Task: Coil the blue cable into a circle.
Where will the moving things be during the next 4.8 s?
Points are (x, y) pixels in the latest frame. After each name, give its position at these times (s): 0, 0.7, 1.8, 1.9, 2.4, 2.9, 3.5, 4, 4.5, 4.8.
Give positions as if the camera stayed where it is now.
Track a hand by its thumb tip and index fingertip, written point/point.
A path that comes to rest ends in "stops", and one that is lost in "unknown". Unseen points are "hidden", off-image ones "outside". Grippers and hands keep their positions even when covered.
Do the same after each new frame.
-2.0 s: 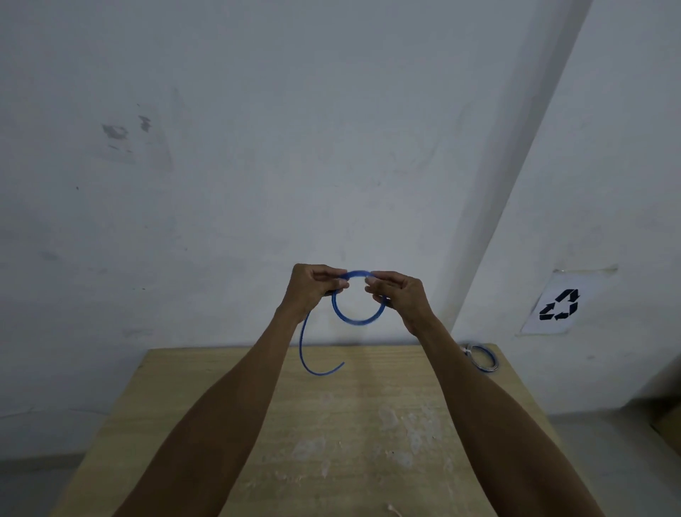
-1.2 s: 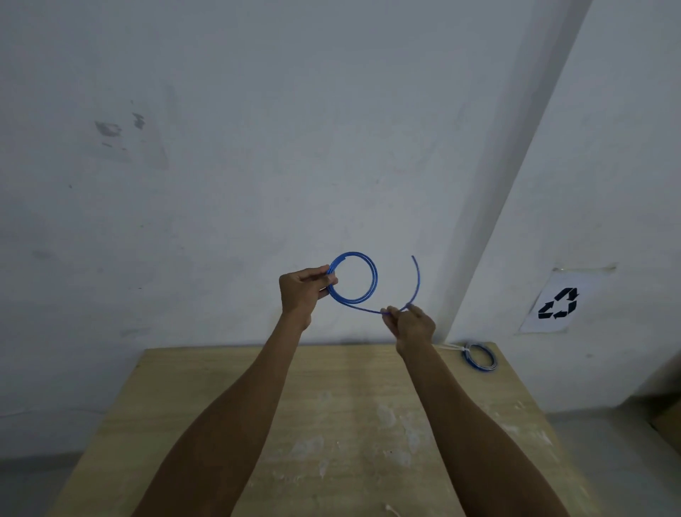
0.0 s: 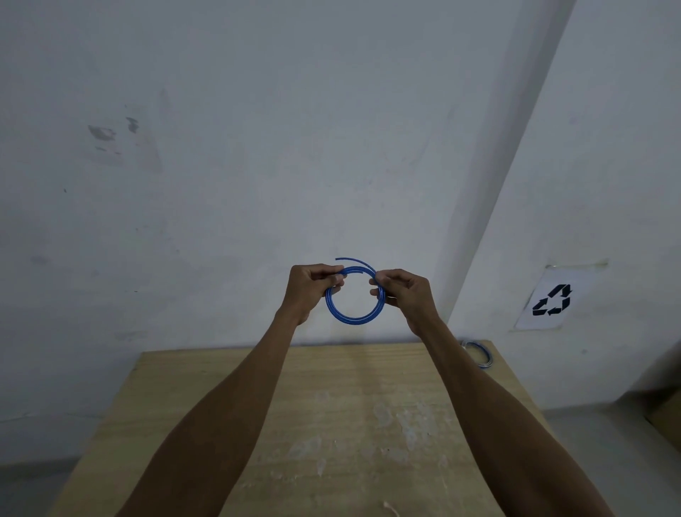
blue cable: (354, 295) (369, 305) (368, 294) (368, 292) (370, 291) (373, 293) (371, 296) (373, 308) (383, 324) (380, 323)
left hand: (339, 279)/(340, 270) (359, 282)/(354, 270) (352, 265)/(353, 263) (350, 262)/(352, 262) (357, 263)/(358, 263) (357, 265)/(359, 261) (359, 265)/(361, 268) (360, 278)/(363, 279) (371, 296)/(374, 296) (366, 298)/(370, 298)
right hand: (381, 279)/(375, 275) (388, 285)/(384, 283) (381, 274)/(378, 271) (382, 268)/(378, 267) (388, 265)/(383, 264) (384, 269)/(381, 269) (387, 277)/(382, 269) (390, 287)/(383, 278) (398, 308)/(395, 300) (403, 321)/(401, 306)

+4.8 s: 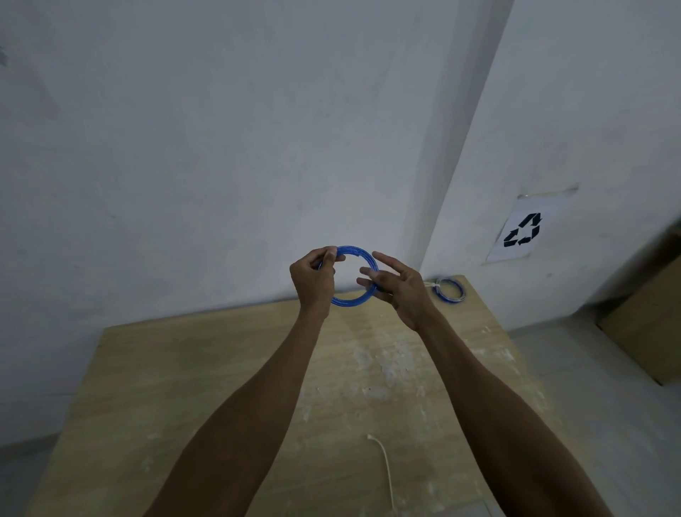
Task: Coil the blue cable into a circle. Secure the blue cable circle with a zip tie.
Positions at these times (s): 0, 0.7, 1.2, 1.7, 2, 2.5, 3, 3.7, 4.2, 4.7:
blue cable: (349, 276) (351, 303) (364, 356) (383, 349) (382, 315) (356, 279) (352, 265) (343, 269) stops
white zip tie: (387, 468) (387, 468) (387, 465) (396, 313) (380, 297) (337, 258) (320, 253) (308, 232) (313, 229) (317, 233)
left hand: (332, 250)/(336, 250) (334, 280)/(340, 280) (350, 333)/(354, 333) (373, 319)/(378, 322) (373, 286)/(377, 289) (342, 253)/(345, 253) (337, 236)/(339, 240) (329, 246)/(333, 232) (333, 244)/(335, 215) (334, 243)/(337, 219)
right hand: (372, 271)/(370, 256) (382, 320)/(377, 321) (383, 447)/(382, 448) (399, 320)/(399, 320) (390, 282)/(391, 282) (374, 270)/(367, 243) (344, 257)/(343, 250) (343, 238)/(339, 239) (345, 233)/(343, 239) (351, 231)/(346, 239)

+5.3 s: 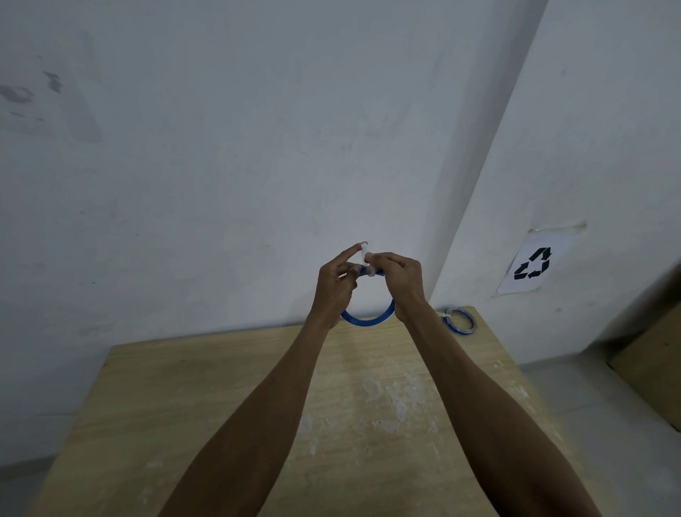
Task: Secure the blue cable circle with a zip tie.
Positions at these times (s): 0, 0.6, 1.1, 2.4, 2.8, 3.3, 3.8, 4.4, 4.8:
blue cable: (367, 296) (364, 301) (358, 297) (364, 303) (363, 301) (351, 288) stops
white zip tie: (368, 261) (366, 264) (362, 261) (369, 265) (362, 263) (350, 261) stops
left hand: (356, 267)/(360, 245) (354, 271)/(361, 251) (354, 267)/(357, 249) (356, 271)/(364, 259) (353, 272)/(361, 273) (340, 258)/(347, 260) stops
right hand: (376, 256)/(368, 266) (369, 253)/(365, 262) (366, 260)/(375, 259) (376, 240)/(369, 248) (376, 229)/(373, 242) (364, 268)/(362, 262) stops

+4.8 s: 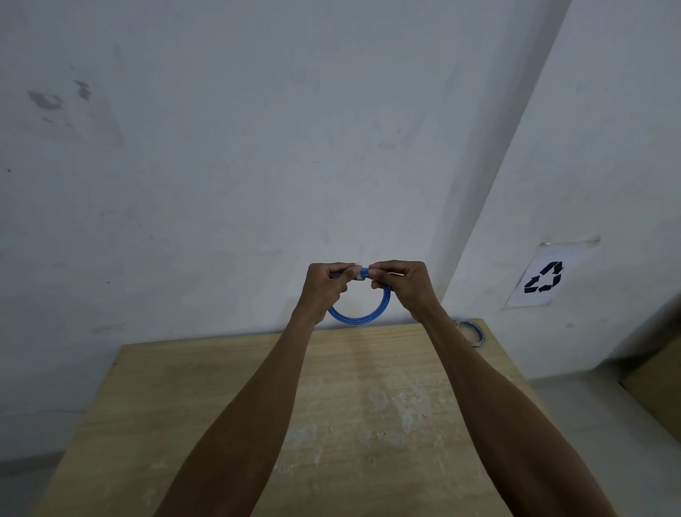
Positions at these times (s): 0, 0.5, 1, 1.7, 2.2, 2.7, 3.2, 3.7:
blue cable: (359, 296) (356, 293) (364, 290) (374, 290) (443, 289) (479, 307) (474, 324) (471, 329)
white zip tie: (358, 272) (356, 269) (364, 258) (367, 264) (434, 269) (466, 294) (453, 315) (448, 320)
left hand: (355, 268)/(357, 267) (351, 265)/(353, 263) (361, 258)/(363, 255) (360, 266)/(369, 264) (428, 291)/(422, 286) (469, 312)/(458, 305) (465, 323)/(457, 320) (461, 327)/(454, 324)
right hand: (373, 272)/(370, 268) (372, 273)/(369, 266) (363, 237)/(358, 249) (394, 270)/(389, 268) (460, 303)/(458, 299) (498, 315)/(494, 314) (486, 326)/(488, 327) (483, 331)/(483, 328)

